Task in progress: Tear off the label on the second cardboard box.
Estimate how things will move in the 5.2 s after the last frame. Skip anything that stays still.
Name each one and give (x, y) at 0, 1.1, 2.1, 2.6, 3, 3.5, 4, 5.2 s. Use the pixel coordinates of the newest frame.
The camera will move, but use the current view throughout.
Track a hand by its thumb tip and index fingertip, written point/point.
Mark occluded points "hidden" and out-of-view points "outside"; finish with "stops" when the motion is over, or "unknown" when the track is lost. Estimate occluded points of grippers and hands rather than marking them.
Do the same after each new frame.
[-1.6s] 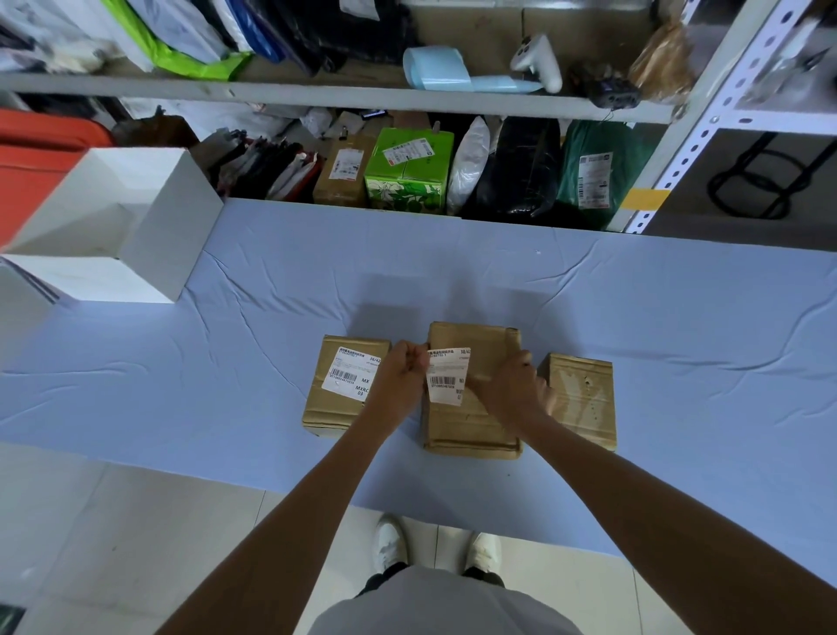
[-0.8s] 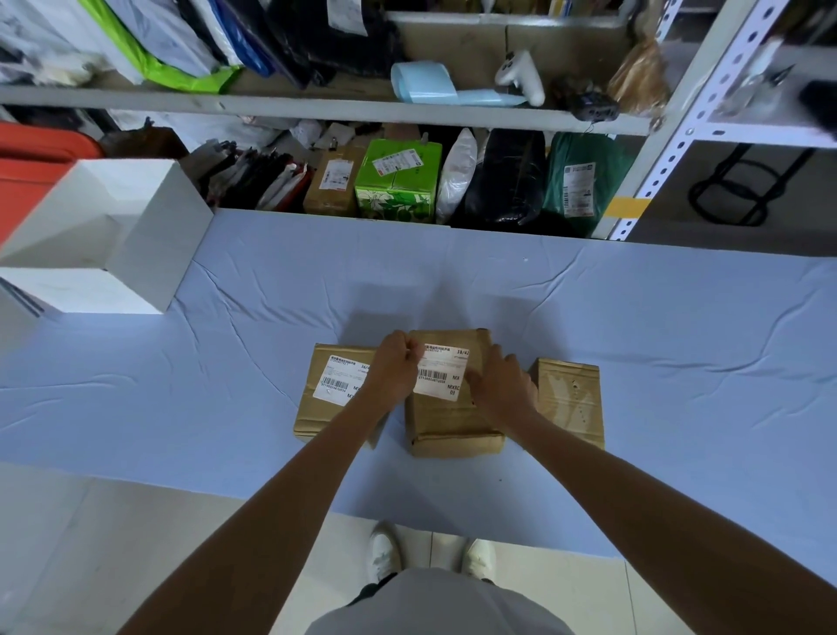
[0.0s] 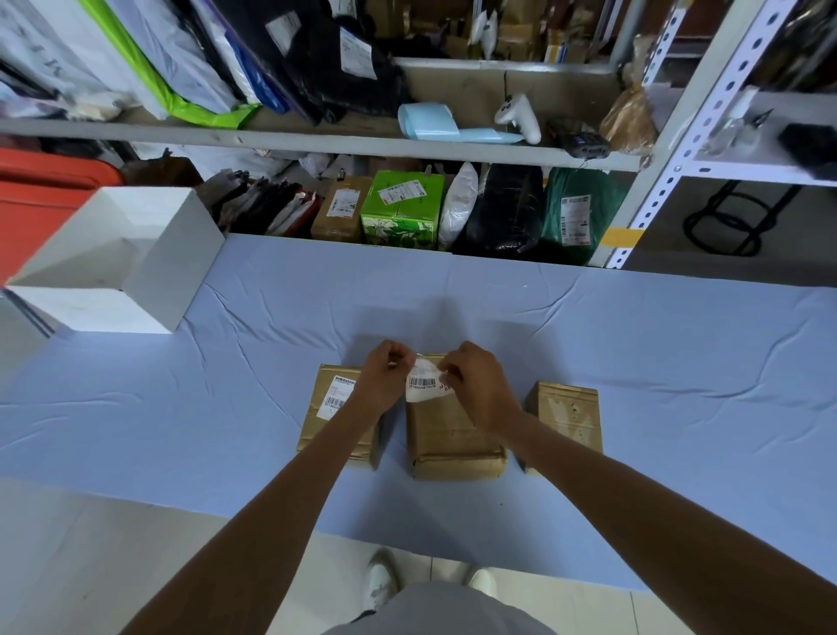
white barcode shipping label: (425, 381) (423, 374) (426, 365) (429, 360) (423, 351) (415, 363) (420, 361) (435, 351)
left hand: (408, 355)/(410, 358) (426, 359)/(418, 363) (428, 358)/(422, 358) (419, 354)/(424, 347) (421, 365)/(424, 339) (416, 364)/(421, 357) (415, 361)/(424, 349) (433, 338)/(431, 336)
right hand: (450, 376)/(441, 368) (421, 367)/(419, 367) (429, 357)/(426, 357) (429, 359)/(428, 359) (419, 349)/(431, 344) (418, 353)/(414, 353) (421, 358)/(425, 366) (437, 341)/(436, 350)

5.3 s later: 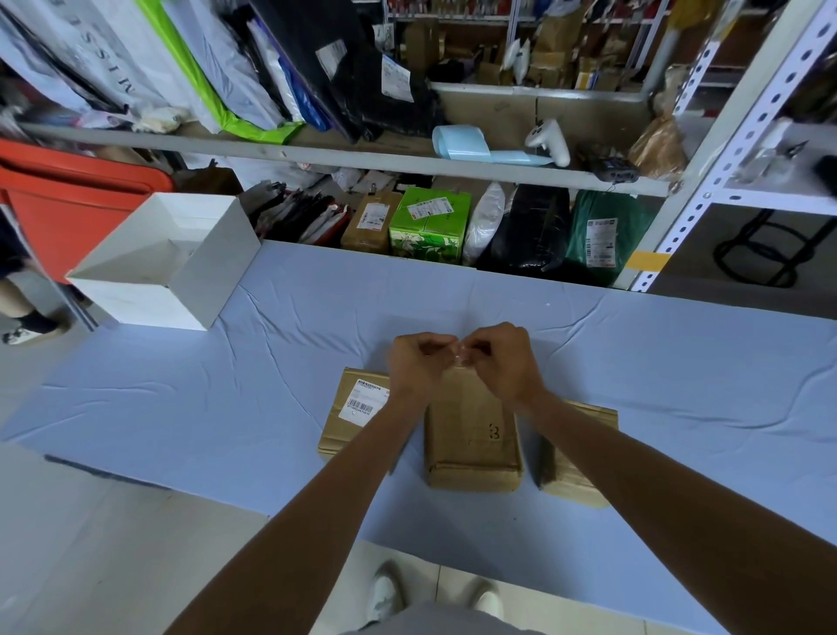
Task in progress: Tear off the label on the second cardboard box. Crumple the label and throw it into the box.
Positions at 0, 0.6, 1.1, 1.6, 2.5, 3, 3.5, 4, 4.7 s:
white barcode shipping label: (458, 355) (451, 354) (415, 363) (339, 360) (198, 352) (189, 296) (219, 298) (246, 300) (246, 300)
left hand: (457, 347)/(454, 341) (452, 358)/(442, 345) (424, 364)/(416, 360) (325, 377)/(315, 373) (105, 353)/(104, 350) (104, 272)/(99, 270) (90, 254)/(92, 230) (81, 233)/(75, 207) (122, 247)/(122, 221)
right hand: (460, 348)/(457, 350) (449, 364)/(454, 356) (426, 364)/(418, 365) (318, 372)/(321, 366) (105, 351)/(107, 349) (100, 270)/(103, 264) (115, 234)/(105, 221) (90, 222)/(110, 208) (114, 240)/(144, 224)

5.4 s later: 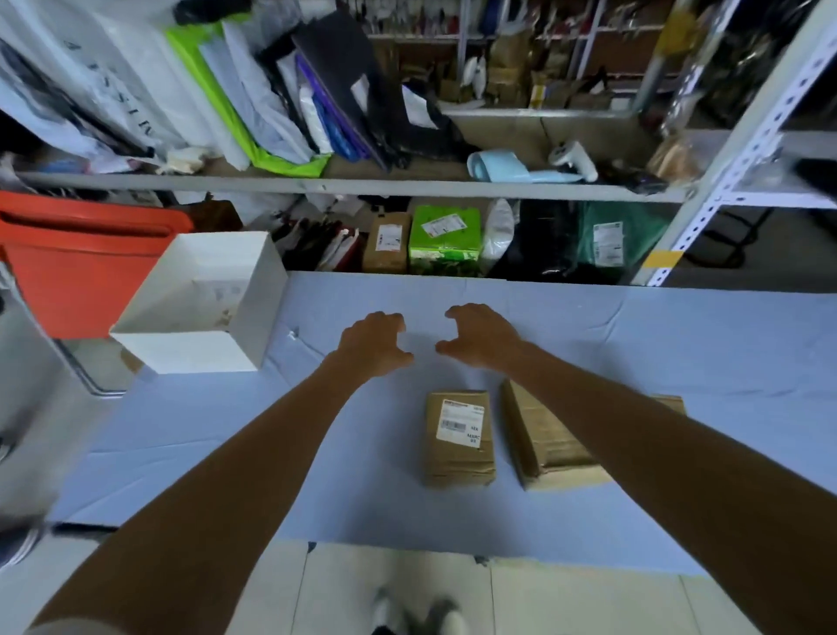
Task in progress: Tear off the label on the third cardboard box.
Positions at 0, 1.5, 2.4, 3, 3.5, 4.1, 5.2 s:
left hand: (412, 356)/(403, 326) (459, 470)/(428, 418) (455, 471)/(428, 422) (450, 457)/(426, 406) (451, 448)/(434, 405) (447, 448)/(438, 408) (450, 447)/(448, 433)
right hand: (435, 341)/(446, 310) (474, 469)/(484, 416) (465, 456)/(471, 405) (457, 475)/(465, 418) stops

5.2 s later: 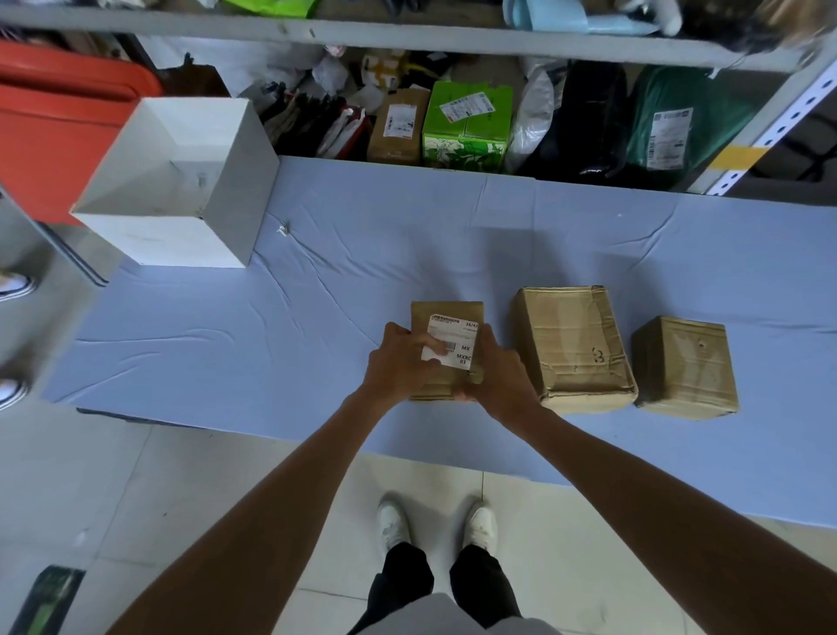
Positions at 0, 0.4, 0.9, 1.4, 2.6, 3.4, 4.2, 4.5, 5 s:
left hand: (444, 361)/(444, 346) (425, 348)/(413, 318) (428, 328)/(424, 318) (431, 315)/(429, 316) (428, 315)/(426, 322) (433, 321)/(427, 319) (433, 322)/(430, 323) stops
right hand: (450, 392)/(469, 330) (455, 379)/(467, 328) (454, 389)/(476, 321) stops

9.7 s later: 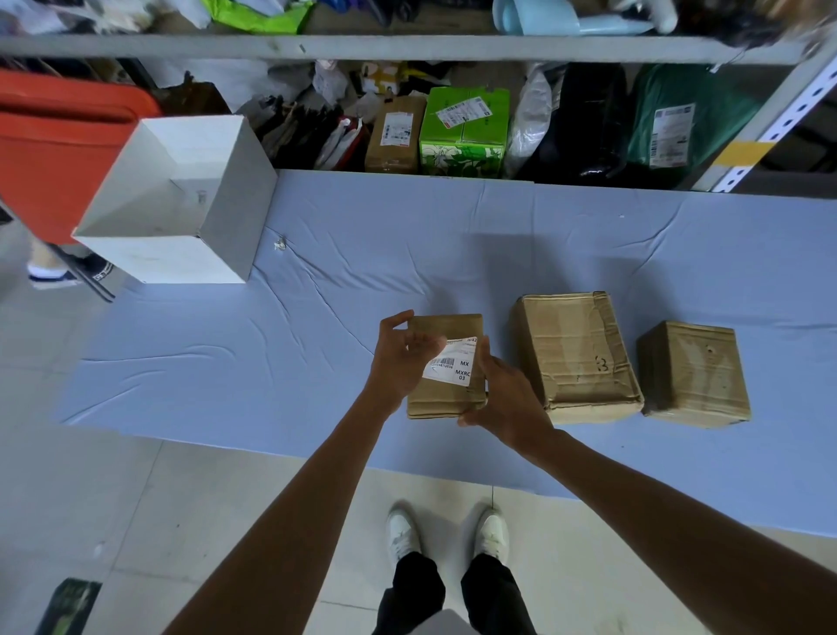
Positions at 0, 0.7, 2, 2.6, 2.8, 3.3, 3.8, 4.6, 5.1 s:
left hand: (445, 341)/(432, 323) (443, 339)/(428, 321) (442, 340)/(416, 314) (441, 337)/(416, 313) (440, 338)/(416, 314) stops
right hand: (453, 421)/(478, 330) (452, 418)/(467, 344) (449, 420)/(466, 343) (450, 417)/(475, 335) (449, 419)/(472, 338) stops

